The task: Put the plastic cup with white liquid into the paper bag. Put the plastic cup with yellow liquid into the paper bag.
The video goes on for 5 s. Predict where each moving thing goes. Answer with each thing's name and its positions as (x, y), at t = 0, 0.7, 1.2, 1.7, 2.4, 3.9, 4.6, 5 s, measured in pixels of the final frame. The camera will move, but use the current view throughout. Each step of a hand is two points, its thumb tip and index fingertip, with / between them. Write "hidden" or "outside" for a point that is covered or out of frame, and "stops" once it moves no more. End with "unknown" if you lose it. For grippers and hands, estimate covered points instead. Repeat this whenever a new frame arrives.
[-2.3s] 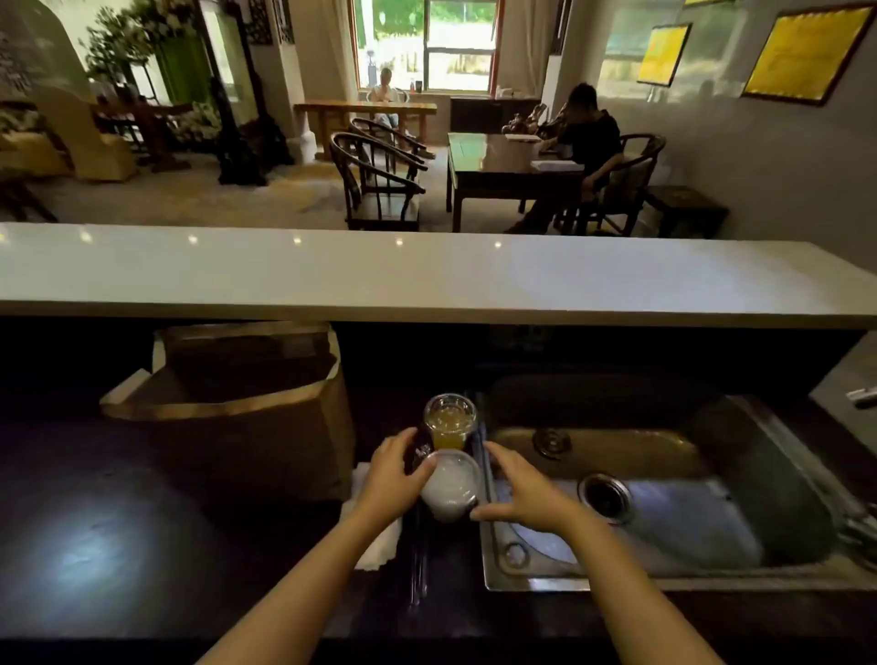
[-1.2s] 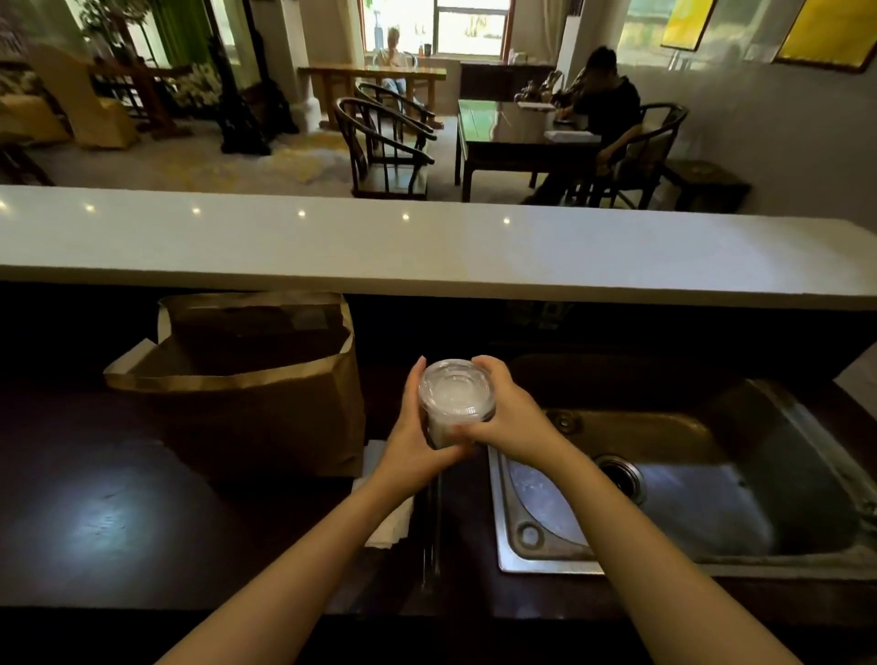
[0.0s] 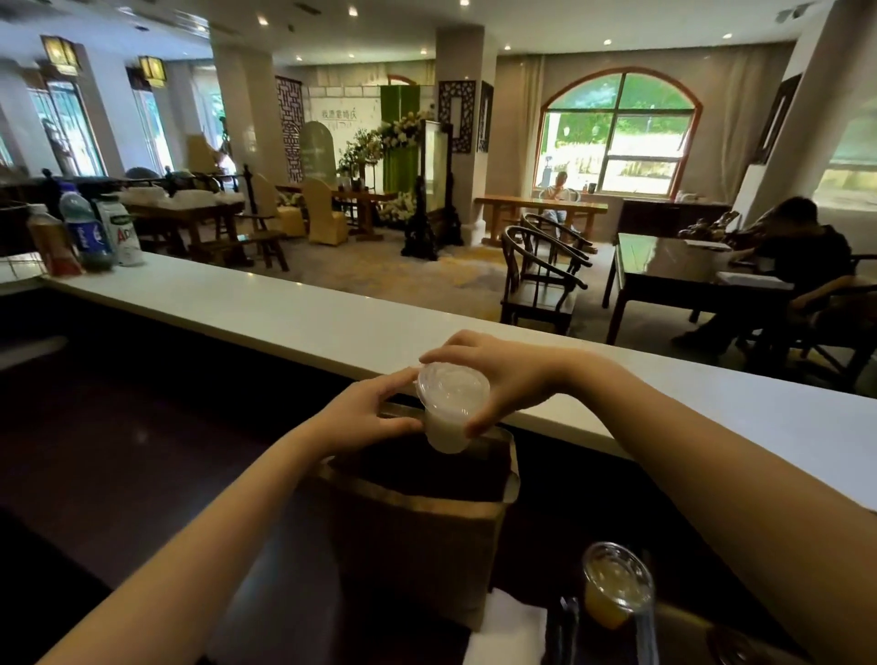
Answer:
plastic cup with white liquid: (452, 404) (416, 472) (447, 497) (388, 550) hidden (388, 516) stops
left hand: (421, 426)/(432, 367) (358, 494)/(384, 411) (354, 515)/(385, 421) (353, 526)/(384, 421) (354, 517)/(379, 415) (460, 484)/(448, 386) (610, 577)/(575, 543) (630, 603)/(621, 555)
right hand: (458, 427)/(418, 351) (430, 496)/(376, 439) (465, 518)/(404, 462) (407, 546)/(355, 518) (384, 563)/(350, 540) (563, 545)/(517, 441) (621, 636)/(640, 547) (612, 608)/(634, 546)

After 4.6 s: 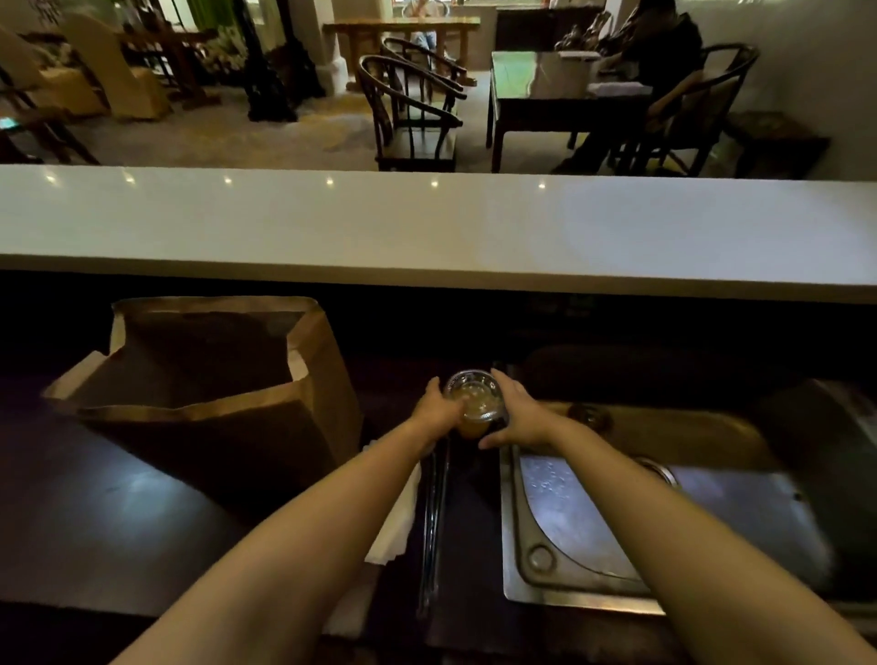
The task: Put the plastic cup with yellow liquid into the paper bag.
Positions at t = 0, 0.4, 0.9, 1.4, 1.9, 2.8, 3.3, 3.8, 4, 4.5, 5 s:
plastic cup with yellow liquid: (473, 403) (476, 396) (407, 293) (151, 271) (156, 334) (265, 454) (282, 471) (254, 442) (240, 427) stops
left hand: (469, 401)/(440, 382) (481, 418)/(476, 380) (439, 332)/(370, 244) (195, 314)/(163, 230) (120, 325)/(158, 306) (204, 448)/(196, 320) (222, 452)/(210, 327) (210, 458)/(202, 324) (199, 455)/(194, 322) (187, 446)/(181, 317) (230, 361)/(208, 253)
right hand: (481, 445)/(497, 367) (471, 426)/(490, 368) (394, 323)/(391, 218) (170, 297)/(53, 201) (192, 365)/(99, 310) (291, 454)/(247, 437) (303, 464)/(260, 449) (302, 475)/(237, 448) (306, 464)/(226, 416) (303, 431)/(218, 364) (341, 410)/(294, 307)

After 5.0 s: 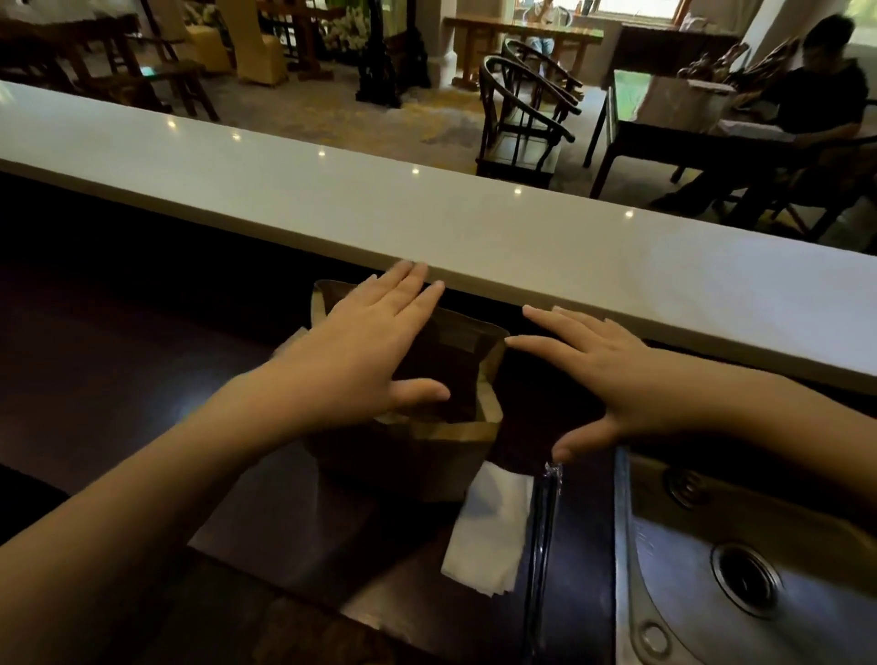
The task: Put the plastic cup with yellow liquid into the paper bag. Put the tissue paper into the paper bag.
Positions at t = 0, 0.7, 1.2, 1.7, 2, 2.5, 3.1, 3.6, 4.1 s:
white tissue paper: (489, 529) (503, 518) (528, 528) (576, 460) (470, 341) (358, 388) (376, 462) hidden hidden
left hand: (457, 381)/(447, 265) (495, 539)/(495, 491) (512, 531)/(507, 499) (580, 408)/(579, 399) (416, 308)/(437, 280) (362, 351)/(383, 306) (349, 443)/(374, 323) (343, 462)/(376, 328) (369, 401)/(381, 300)
right hand: (546, 454)/(502, 331) (524, 548)/(550, 519) (541, 539)/(562, 481) (565, 427)/(561, 414) (477, 292)/(477, 298) (382, 405)/(388, 391) (374, 479)/(361, 453) (384, 494)/(351, 427) (432, 446)/(402, 339)

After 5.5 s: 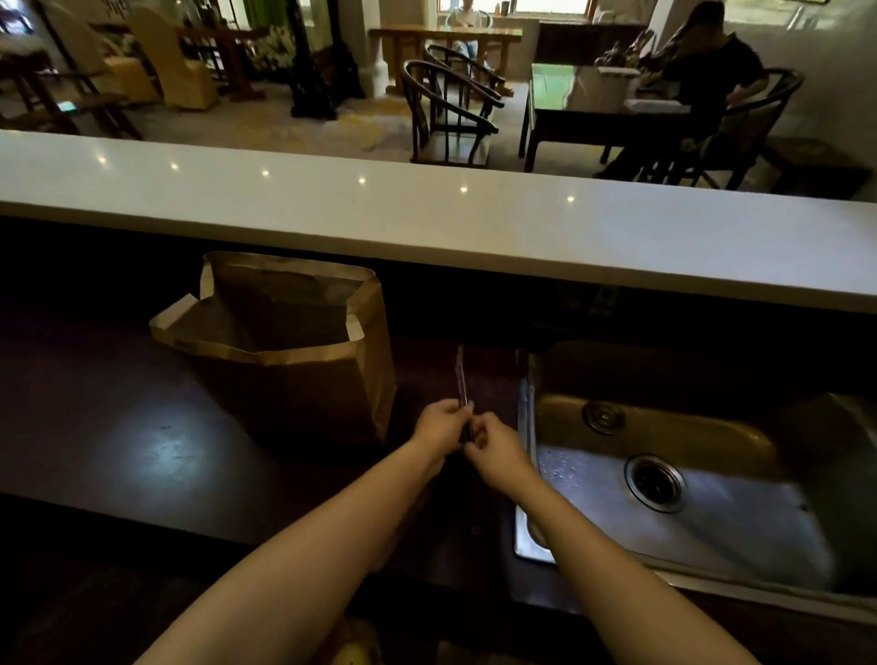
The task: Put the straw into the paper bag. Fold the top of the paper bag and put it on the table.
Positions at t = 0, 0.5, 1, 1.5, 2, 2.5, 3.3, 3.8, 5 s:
wrapped black straws: (466, 418) (437, 280) (225, 153) (253, 282) hidden hidden hidden hidden hidden
brown paper bag: (288, 348) (288, 348) (288, 348) (288, 348) (288, 348) (288, 348) (287, 353) (285, 363) (349, 373)
left hand: (470, 407)/(481, 411) (440, 254)/(455, 247) (236, 135)/(258, 111) (239, 281)/(264, 261) (250, 299)/(269, 252) (237, 299)/(254, 248) (219, 337)/(220, 313) (219, 290)/(233, 291) (311, 307)/(313, 310)
right hand: (468, 444)/(470, 433) (410, 183)/(411, 171) (174, 18)/(177, 24) (256, 283)/(265, 292) (280, 361)/(268, 307) (283, 354)/(279, 292) (336, 355)/(355, 318) (347, 306)/(338, 303) (370, 306)/(367, 280)

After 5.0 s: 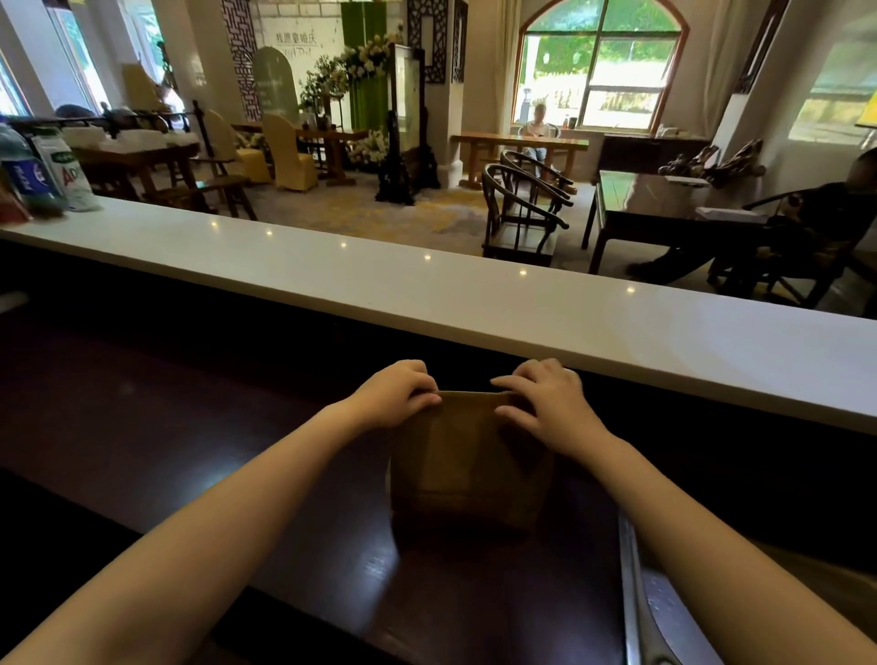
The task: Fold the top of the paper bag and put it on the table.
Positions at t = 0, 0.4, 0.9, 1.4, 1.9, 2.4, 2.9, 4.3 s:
brown paper bag: (469, 463) (468, 459) (469, 452) (467, 456) (464, 450) (461, 352) (498, 234) (539, 233)
left hand: (440, 394)/(437, 395) (432, 395)/(425, 400) (423, 380)/(411, 399) (427, 388)/(422, 400) (412, 382)/(414, 399) (407, 237)/(410, 256) (452, 115)/(448, 131) (499, 127)/(508, 139)
right hand: (498, 401)/(493, 375) (477, 397)/(481, 400) (521, 389)/(528, 403) (516, 393)/(512, 400) (530, 385)/(522, 395) (552, 246)/(545, 252) (594, 113)/(596, 125) (629, 134)/(617, 140)

